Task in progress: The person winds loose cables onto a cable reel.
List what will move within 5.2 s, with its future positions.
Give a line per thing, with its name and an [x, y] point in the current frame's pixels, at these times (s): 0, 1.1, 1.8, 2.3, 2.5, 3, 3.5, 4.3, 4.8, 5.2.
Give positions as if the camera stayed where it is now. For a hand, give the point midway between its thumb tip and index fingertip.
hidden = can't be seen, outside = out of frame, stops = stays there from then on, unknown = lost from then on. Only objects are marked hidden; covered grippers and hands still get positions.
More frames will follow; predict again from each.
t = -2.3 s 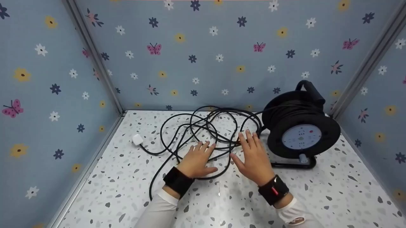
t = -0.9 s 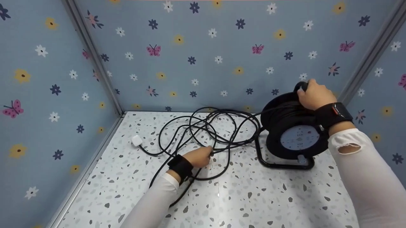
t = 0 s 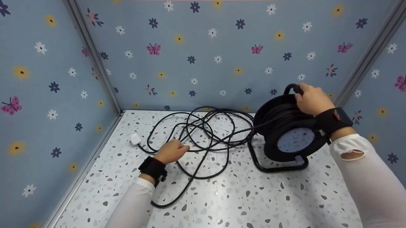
left hand: [179, 148] [172, 154] [162, 155] [144, 149] [142, 151] [138, 149] [147, 149] [172, 155] [188, 159] [206, 158]
right hand: [291, 87] [320, 100] [299, 162] [298, 161] [296, 161] [286, 167] [273, 169] [259, 161] [264, 149] [282, 135]

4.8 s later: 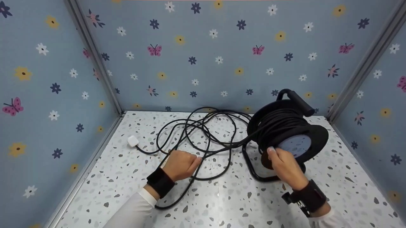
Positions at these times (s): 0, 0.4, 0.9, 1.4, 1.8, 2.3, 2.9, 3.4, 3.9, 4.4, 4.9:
left hand: [190, 160] [207, 159] [217, 156] [230, 152] [241, 148] [243, 145] [203, 160] [190, 148] [171, 131] [171, 134] [191, 143]
right hand: [265, 150] [283, 136] [297, 131] [314, 132] [320, 136] [321, 137] [321, 138] [322, 141] [320, 143] [318, 146] [306, 158]

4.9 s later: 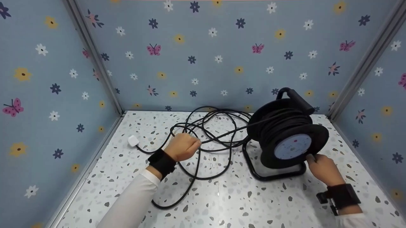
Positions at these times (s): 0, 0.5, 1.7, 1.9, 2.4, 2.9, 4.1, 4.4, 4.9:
left hand: [191, 142] [212, 144] [213, 125] [190, 124] [170, 118] [150, 104] [169, 148] [181, 140] [179, 156]
right hand: [306, 157] [288, 166] [267, 166] [267, 165] [266, 165] [268, 166] [269, 147] [277, 141] [280, 137]

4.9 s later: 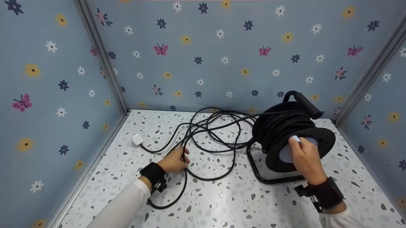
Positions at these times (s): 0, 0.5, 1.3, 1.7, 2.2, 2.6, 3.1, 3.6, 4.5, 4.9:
left hand: [183, 156] [178, 144] [157, 128] [162, 131] [192, 150] [210, 152] [213, 173] [171, 156] [141, 118] [155, 130]
right hand: [286, 140] [307, 134] [320, 135] [323, 138] [321, 152] [313, 160] [306, 162] [302, 163] [295, 168] [281, 171]

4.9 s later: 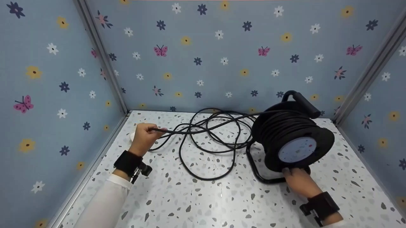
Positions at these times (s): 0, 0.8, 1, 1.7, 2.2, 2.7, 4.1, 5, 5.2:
left hand: [155, 131] [173, 148] [178, 150] [200, 151] [214, 155] [192, 156] [177, 128] [206, 144] [214, 145]
right hand: [281, 171] [267, 165] [266, 163] [276, 148] [287, 140] [291, 138] [321, 136] [321, 154] [316, 157]

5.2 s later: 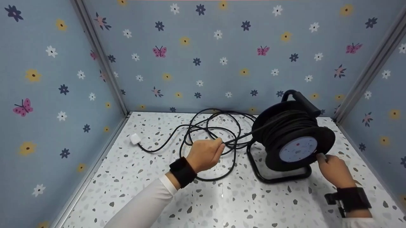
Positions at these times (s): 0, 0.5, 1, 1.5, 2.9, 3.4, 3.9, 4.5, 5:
left hand: [214, 145] [221, 155] [189, 146] [167, 111] [143, 118] [150, 146] [166, 158] [182, 159] [195, 156]
right hand: [317, 157] [304, 164] [300, 164] [300, 164] [297, 167] [291, 168] [280, 171] [270, 167] [268, 161]

